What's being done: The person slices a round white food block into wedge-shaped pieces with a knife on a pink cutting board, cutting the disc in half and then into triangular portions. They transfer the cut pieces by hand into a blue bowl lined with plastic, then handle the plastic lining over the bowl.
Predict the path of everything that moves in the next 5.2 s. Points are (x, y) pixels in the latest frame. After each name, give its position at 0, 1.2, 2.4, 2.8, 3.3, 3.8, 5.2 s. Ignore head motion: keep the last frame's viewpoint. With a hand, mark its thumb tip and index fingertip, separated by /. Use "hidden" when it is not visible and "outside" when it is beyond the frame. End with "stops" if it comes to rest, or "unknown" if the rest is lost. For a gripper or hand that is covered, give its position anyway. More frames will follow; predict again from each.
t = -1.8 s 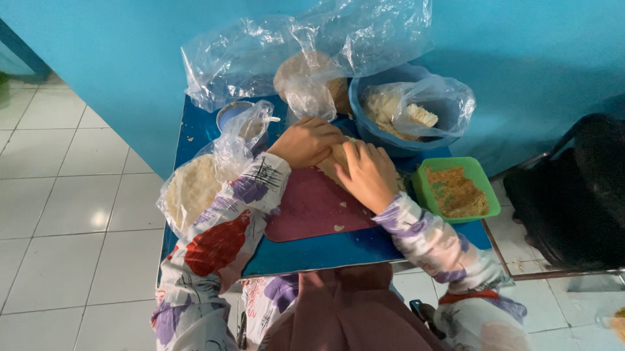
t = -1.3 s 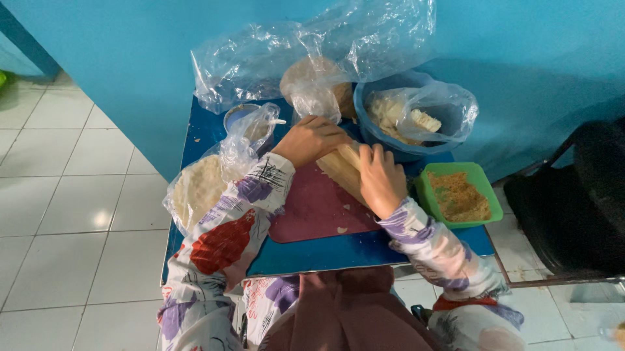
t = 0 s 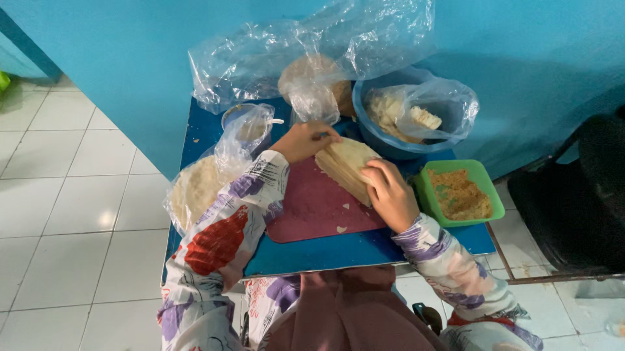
white layered food block: (347, 166) (349, 166) (350, 165) (350, 168) (322, 166) (330, 169) (325, 173)
purple-handled knife: hidden hidden (353, 135) (353, 135) (353, 135) (370, 163) (329, 172)
left hand: (334, 140)/(339, 136) (331, 149)/(334, 139) (344, 136)/(330, 144) (345, 142)/(330, 143) (320, 155)/(304, 156) (332, 166)/(317, 138) (313, 171)/(312, 156)
right hand: (371, 183)/(366, 170) (366, 188)/(367, 174) (360, 206)/(372, 171) (366, 203)/(371, 173) (356, 179)/(345, 156) (389, 192)/(388, 168) (358, 227)/(343, 186)

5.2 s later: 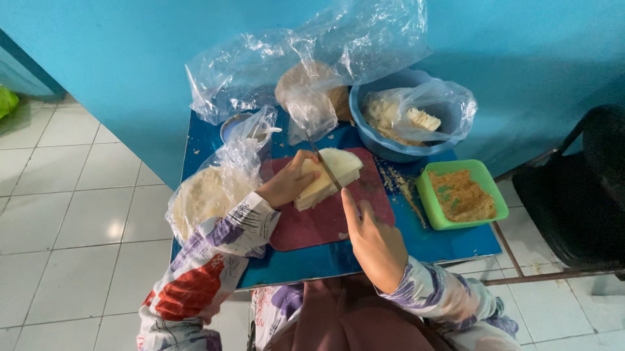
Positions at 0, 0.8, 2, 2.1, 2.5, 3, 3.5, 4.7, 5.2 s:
white layered food block: (328, 176) (324, 176) (339, 153) (340, 150) (339, 148) (344, 154) (335, 152) stops
purple-handled knife: (332, 175) (329, 180) (322, 155) (322, 152) (318, 144) (333, 163) (313, 149) (319, 163) (316, 156)
left hand: (316, 175)/(315, 160) (304, 157)/(303, 148) (323, 161)/(311, 154) (324, 161)/(313, 154) (320, 158)/(311, 153) (327, 160)/(315, 155) (320, 167)/(309, 155) (323, 166)/(308, 157) (320, 161)/(308, 158)
right hand: (364, 230)/(347, 190) (356, 227)/(341, 192) (347, 183)/(334, 162) (344, 177)/(333, 160) (337, 169)/(331, 159) (364, 201)/(349, 173) (336, 177)/(324, 163) (345, 197)/(332, 174) (343, 189)/(332, 166)

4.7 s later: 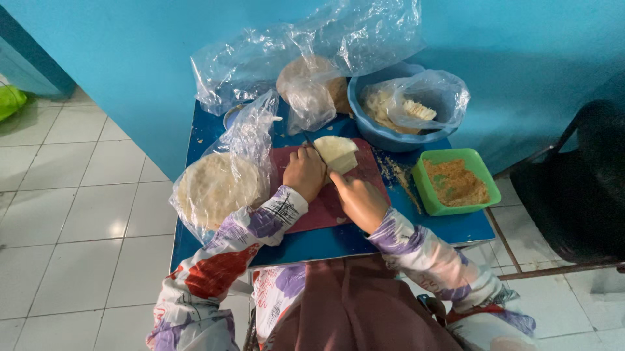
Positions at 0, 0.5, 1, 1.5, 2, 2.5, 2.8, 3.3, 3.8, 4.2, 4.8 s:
white layered food block: (336, 154) (338, 153) (339, 155) (336, 153) (334, 149) (331, 153) (329, 153) (326, 152) stops
purple-handled knife: (320, 161) (317, 154) (333, 177) (336, 187) (327, 175) (327, 177) (332, 184) (333, 187) (340, 197) (339, 180) (323, 175)
left hand: (324, 164)/(309, 155) (321, 159)/(309, 156) (321, 158)/(310, 156) (322, 157)/(310, 151) (317, 156)/(306, 149) (324, 181)/(304, 146) (324, 180)/(301, 143) (318, 184)/(300, 145) (318, 180)/(300, 141) (317, 180)/(297, 144) (317, 184)/(299, 153)
right hand: (346, 195)/(333, 172) (344, 186)/(332, 163) (342, 198)/(350, 195) (343, 204)/(355, 202) (336, 196)/(341, 182) (333, 197)/(341, 187) (337, 209)/(349, 201) (344, 209)/(355, 209) (359, 225)/(370, 226) (364, 216)/(377, 213) (334, 195)/(345, 194)

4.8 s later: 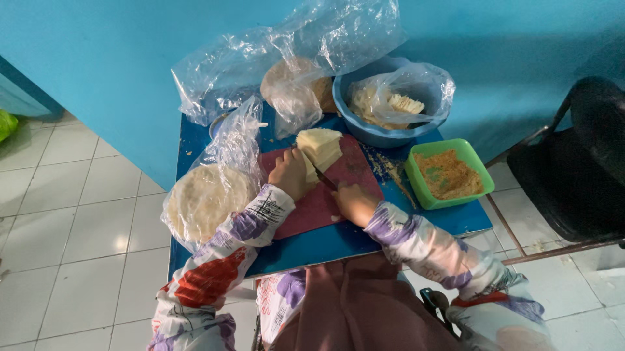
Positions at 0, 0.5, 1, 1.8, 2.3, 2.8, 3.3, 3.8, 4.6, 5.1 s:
white layered food block: (319, 148) (322, 150) (322, 150) (319, 155) (328, 163) (448, 105) (392, 89) (391, 92) (389, 103) (389, 103)
white layered food wedge: hidden (304, 181) (294, 190) (298, 192) (298, 192) (298, 192) (298, 192) (298, 192) (298, 185) (338, 192)
purple-handled knife: (321, 175) (325, 179) (363, 152) (363, 156) stops
clear plastic bowl liner: (405, 96) (405, 96) (405, 96) (405, 96) (405, 96) (395, 93) (394, 91) (397, 107) (403, 105) (404, 106)
left hand: (316, 184)/(295, 155) (313, 197)/(291, 164) (306, 180)/(291, 158) (302, 145)/(287, 134) (308, 150)/(307, 127) (392, 129)/(399, 111) (377, 111)/(377, 112) (358, 125)/(367, 99) (297, 164)/(296, 151) (374, 109)/(378, 89)
right hand: (334, 194)/(344, 193) (351, 206)/(361, 204) (374, 172)/(382, 166) (310, 153)/(308, 134) (314, 174)/(315, 155) (438, 108)/(439, 88) (381, 90)/(378, 82) (377, 119)/(369, 90) (301, 186)/(294, 165) (340, 194)/(322, 167)

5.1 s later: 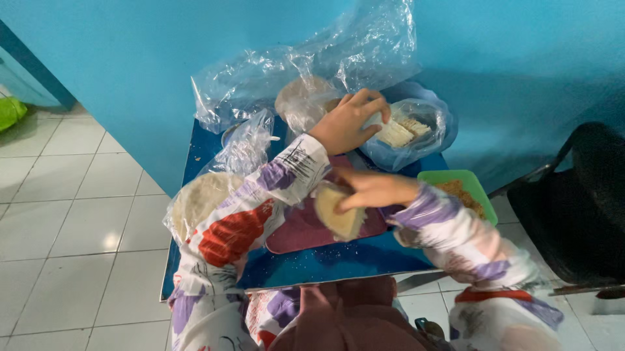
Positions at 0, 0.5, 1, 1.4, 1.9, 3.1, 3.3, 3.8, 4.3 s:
white layered food wedge: (338, 211) (399, 125) (394, 120) (389, 116) (383, 109) stops
round white food stack: (205, 205) (205, 205) (205, 205) (205, 205) (205, 205) (226, 205) (224, 207) (223, 209) (219, 210)
clear plastic bag: (227, 174) (227, 174) (227, 174) (227, 174) (227, 174) (249, 200) (249, 202) (247, 206) (243, 209)
clear plastic bowl liner: (408, 132) (399, 140) (420, 116) (406, 117) (416, 115) stops
left hand: (379, 132)/(385, 113) (389, 90)/(390, 82) (398, 92)/(400, 88) (386, 98)/(389, 86) (315, 255)/(322, 246) (230, 238)/(226, 209) (230, 237)/(229, 208) (229, 228)/(220, 205) (236, 264)/(187, 244)
right hand: (339, 212)/(323, 184) (408, 95)/(392, 104) (373, 105)/(375, 95) (367, 104)/(373, 97) (304, 156)/(308, 149) (279, 191)/(274, 190) (277, 194)/(265, 193) (270, 205)/(252, 195) (267, 216)/(249, 207)

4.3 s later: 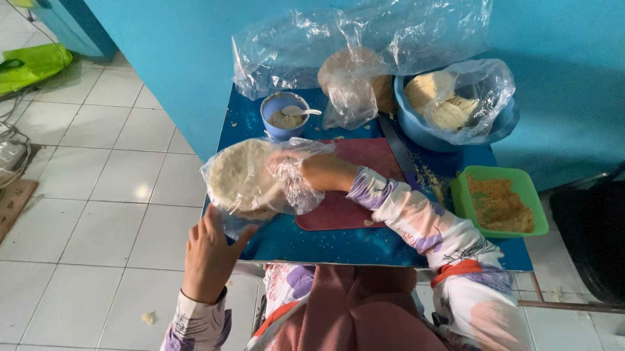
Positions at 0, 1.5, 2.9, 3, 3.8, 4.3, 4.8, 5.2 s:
round white food stack: (246, 177) (250, 170) (384, 121) (398, 127) (353, 168) (361, 171) (350, 168) (348, 170)
clear plastic bag: (269, 179) (272, 173) (269, 154) (273, 162) (239, 207) stops
left hand: (255, 230)/(211, 204) (243, 204)/(240, 198) (195, 195)/(198, 176) (195, 190)/(198, 184) (302, 248)/(315, 245) (346, 177)/(334, 141) (337, 168)/(314, 136) (322, 147)/(321, 144)
right hand: (289, 187)/(272, 177) (259, 192)/(245, 165) (403, 109)/(399, 83) (420, 104)/(412, 84) (378, 149)/(367, 151) (406, 176)/(409, 137) (364, 171)/(378, 143) (367, 172)/(377, 143)

